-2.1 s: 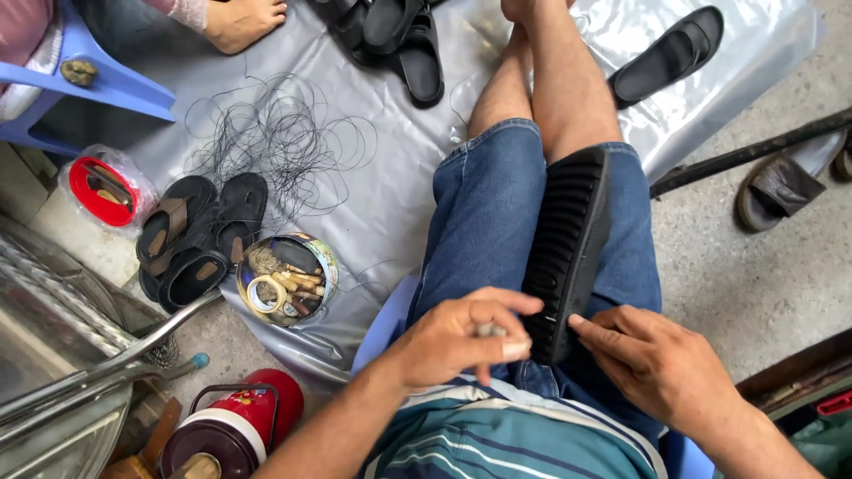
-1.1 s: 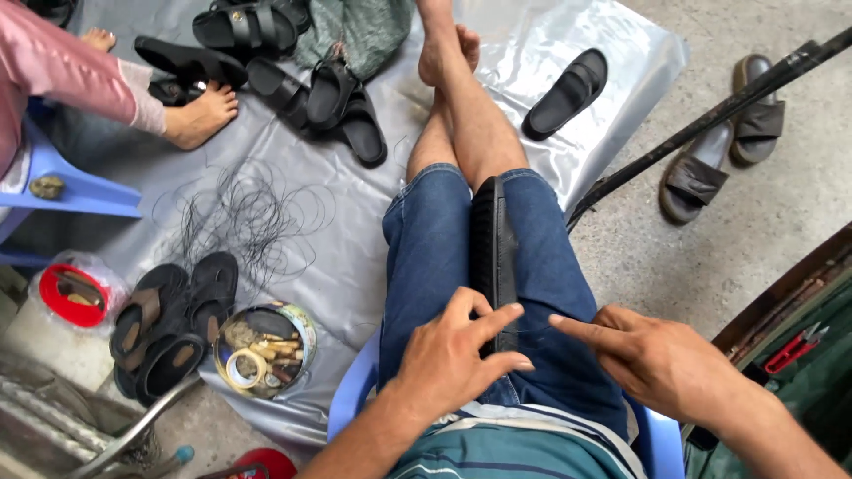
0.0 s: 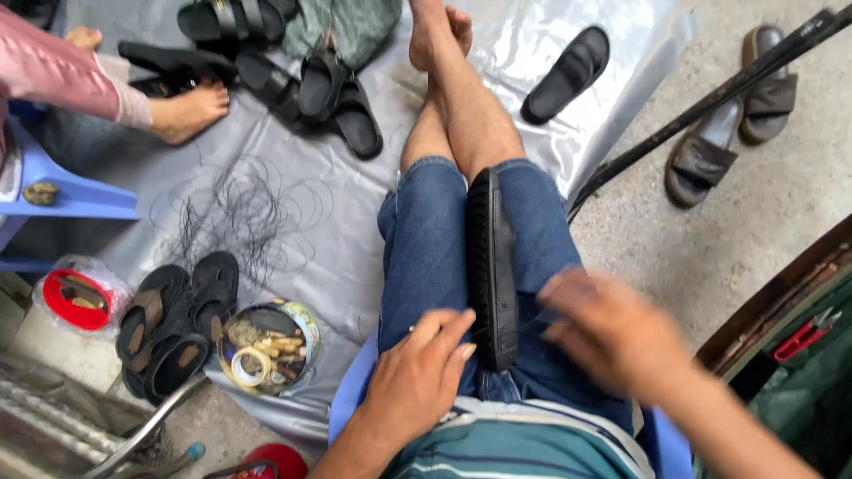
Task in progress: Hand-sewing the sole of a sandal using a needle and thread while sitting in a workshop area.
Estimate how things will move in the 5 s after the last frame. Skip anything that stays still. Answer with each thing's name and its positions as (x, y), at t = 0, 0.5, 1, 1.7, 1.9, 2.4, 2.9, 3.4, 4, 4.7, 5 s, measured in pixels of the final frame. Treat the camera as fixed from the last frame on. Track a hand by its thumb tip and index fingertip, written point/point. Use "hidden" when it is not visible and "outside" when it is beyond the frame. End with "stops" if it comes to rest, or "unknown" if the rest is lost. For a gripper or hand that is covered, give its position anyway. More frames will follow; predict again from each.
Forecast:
sewing awl: hidden (530, 313) (545, 326) hidden hidden hidden hidden hidden hidden hidden (527, 329)
left hand: (468, 346)/(469, 306) (428, 401)/(429, 392) (455, 337)/(478, 310) (503, 352)/(487, 324) (500, 351)/(487, 326) (494, 347)/(491, 327) (497, 345)/(493, 326) (481, 347)/(494, 339) (463, 336)/(509, 295) (504, 333)/(507, 326) (509, 358)/(509, 352)
right hand: (565, 325)/(560, 291) (515, 315)/(511, 309) (520, 331)/(519, 327) (551, 332)/(508, 312) (551, 334)/(508, 312) (535, 334)/(505, 313) (519, 323)/(508, 311) (525, 334)/(505, 311) (560, 342)/(521, 305) (525, 327)/(533, 337) (524, 344)/(537, 345)

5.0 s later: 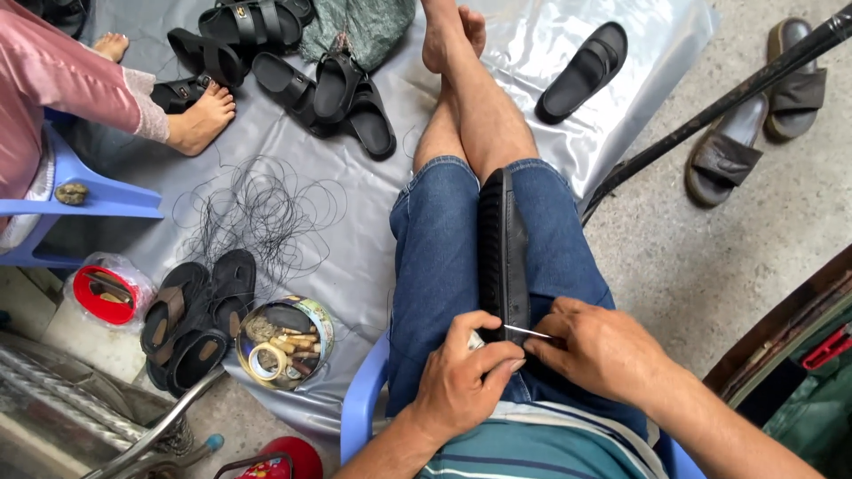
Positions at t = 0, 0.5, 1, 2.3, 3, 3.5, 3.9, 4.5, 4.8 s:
left hand: (515, 361)/(516, 355) (484, 353)/(491, 315) (492, 392)/(494, 371) (512, 355)/(495, 321) (510, 351)/(497, 320) (509, 352)/(496, 321) (502, 348)/(494, 322) (504, 349)/(492, 321) (466, 358)/(471, 345)
right hand: (532, 348)/(545, 348) (610, 304)/(607, 272) (526, 309)/(524, 304) (559, 328)/(516, 310) (551, 337)/(516, 309) (553, 332)/(515, 307) (541, 327)/(507, 308) (519, 319)/(508, 306) (534, 339)/(518, 322)

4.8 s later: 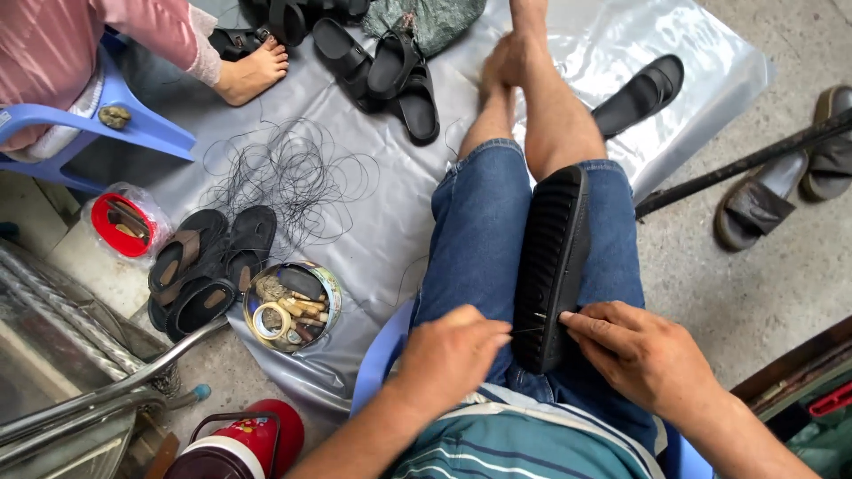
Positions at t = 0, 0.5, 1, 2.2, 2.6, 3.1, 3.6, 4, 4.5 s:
sewing awl: hidden (544, 318) hidden hidden (584, 326) (587, 318) (601, 342) (565, 315) (563, 313)
black sewing thread: (528, 330) (532, 315) hidden (735, 255) (520, 320) hidden hidden hidden hidden
left hand: (505, 340)/(511, 329) (517, 315)/(520, 294) (509, 320)/(552, 293) (531, 361)/(539, 357) (503, 338)/(512, 316) (538, 394)/(543, 338) (477, 317)/(493, 310) (529, 336)/(524, 300) (545, 343)/(539, 315)
right hand: (576, 333)/(564, 314) (570, 340)/(556, 314) (643, 352)/(601, 303) (842, 236)/(845, 246) (576, 330)/(577, 321) (568, 313)/(567, 305) (584, 356)/(579, 339) (602, 338)/(565, 311) (601, 336)/(560, 308)

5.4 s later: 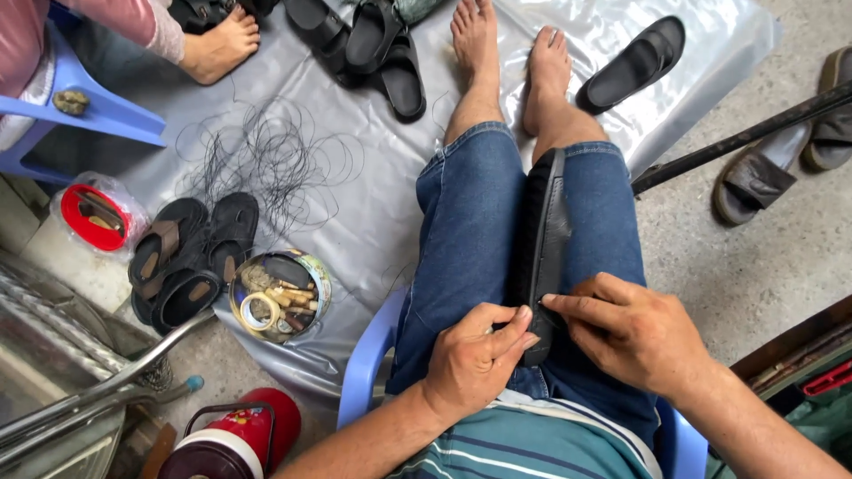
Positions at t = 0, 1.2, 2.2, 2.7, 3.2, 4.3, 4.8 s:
black sandal with ridged sole: (538, 253) (535, 261) (542, 263) (543, 264) (544, 269) (542, 266) (542, 288)
sewing awl: hidden (530, 305) (606, 329) (597, 326) (588, 322) (609, 326) (615, 368)
black sewing thread: hidden (518, 304) (570, 315) hidden hidden hidden hidden
left hand: (531, 338)/(531, 312) (511, 318)/(511, 293) (548, 330)/(556, 322) (532, 358)/(535, 354) (497, 339)/(506, 318) (558, 373)/(535, 280) (547, 394)/(529, 303)
right hand: (571, 318)/(547, 300) (562, 329)/(544, 300) (586, 351)/(581, 303) (707, 281)/(696, 279) (572, 331)/(574, 320) (572, 330)/(576, 335) (580, 371)/(574, 370)

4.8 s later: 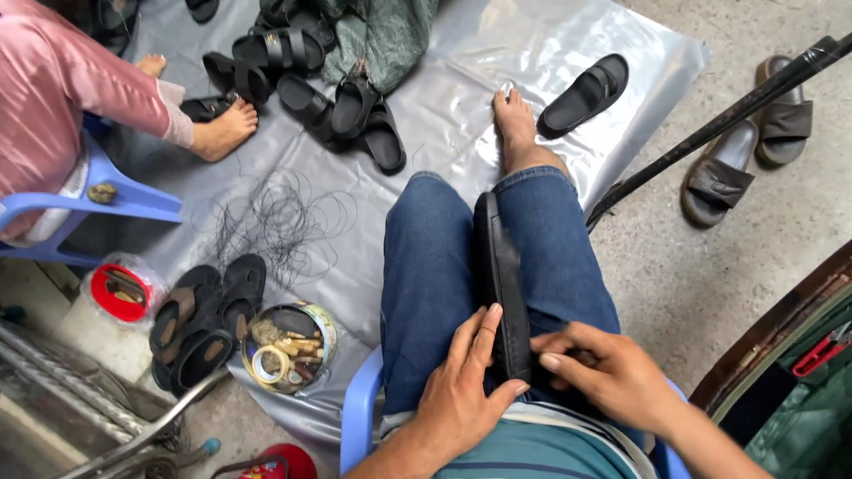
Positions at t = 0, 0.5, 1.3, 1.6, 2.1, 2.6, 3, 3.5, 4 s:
black sandal with ridged sole: (503, 290) (500, 283) (499, 278) (501, 277) (494, 275) (503, 280) stops
sewing awl: (578, 354) (525, 314) (514, 310) (510, 310) (503, 310) (507, 309) (527, 315) (553, 322) (580, 330)
black sewing thread: hidden hidden hidden hidden hidden (494, 322) (507, 322) (524, 323) (542, 323)
left hand: (522, 387)/(493, 305) (371, 311)/(356, 292) (506, 347)/(493, 317) (508, 348)/(501, 322) (498, 349)/(489, 320) (478, 340)/(485, 329) (492, 332)/(497, 319) (475, 328)/(516, 292) (526, 325)/(531, 317)
right hand: (547, 361)/(544, 362) (570, 337)/(529, 314) (557, 328)/(513, 306) (548, 332)/(519, 305) (533, 317)/(506, 308) (536, 320)/(522, 305) (543, 333)/(519, 306) (581, 339)/(539, 300) (571, 349)/(547, 296)

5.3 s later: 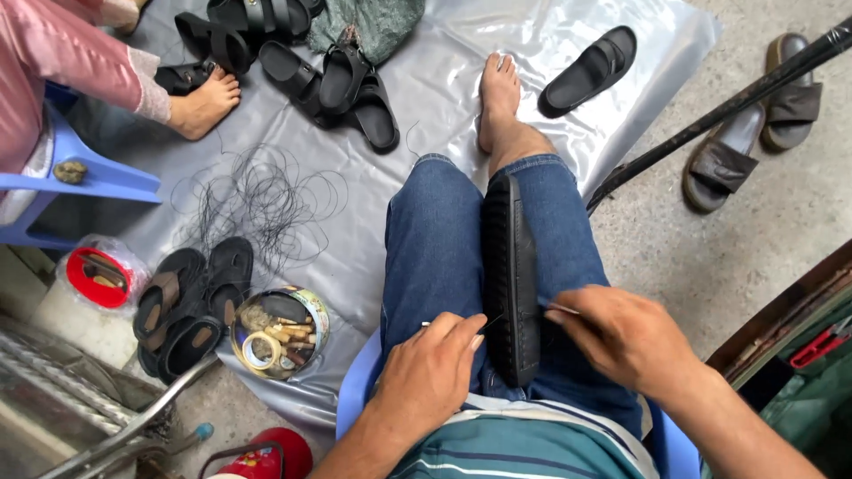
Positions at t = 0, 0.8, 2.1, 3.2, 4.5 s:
sewing awl: (566, 310) (574, 309) hidden (517, 310) (598, 327)
black sewing thread: (493, 319) hidden hidden (504, 326) (555, 319)
left hand: (473, 346)/(482, 323) (476, 339)/(494, 306) (520, 345)/(504, 311) (483, 344)/(491, 329) (538, 328)/(544, 316)
right hand: (552, 320)/(552, 309) (546, 314)/(546, 313) (565, 324)/(525, 301) (554, 323)/(532, 308) (590, 346)/(558, 285)

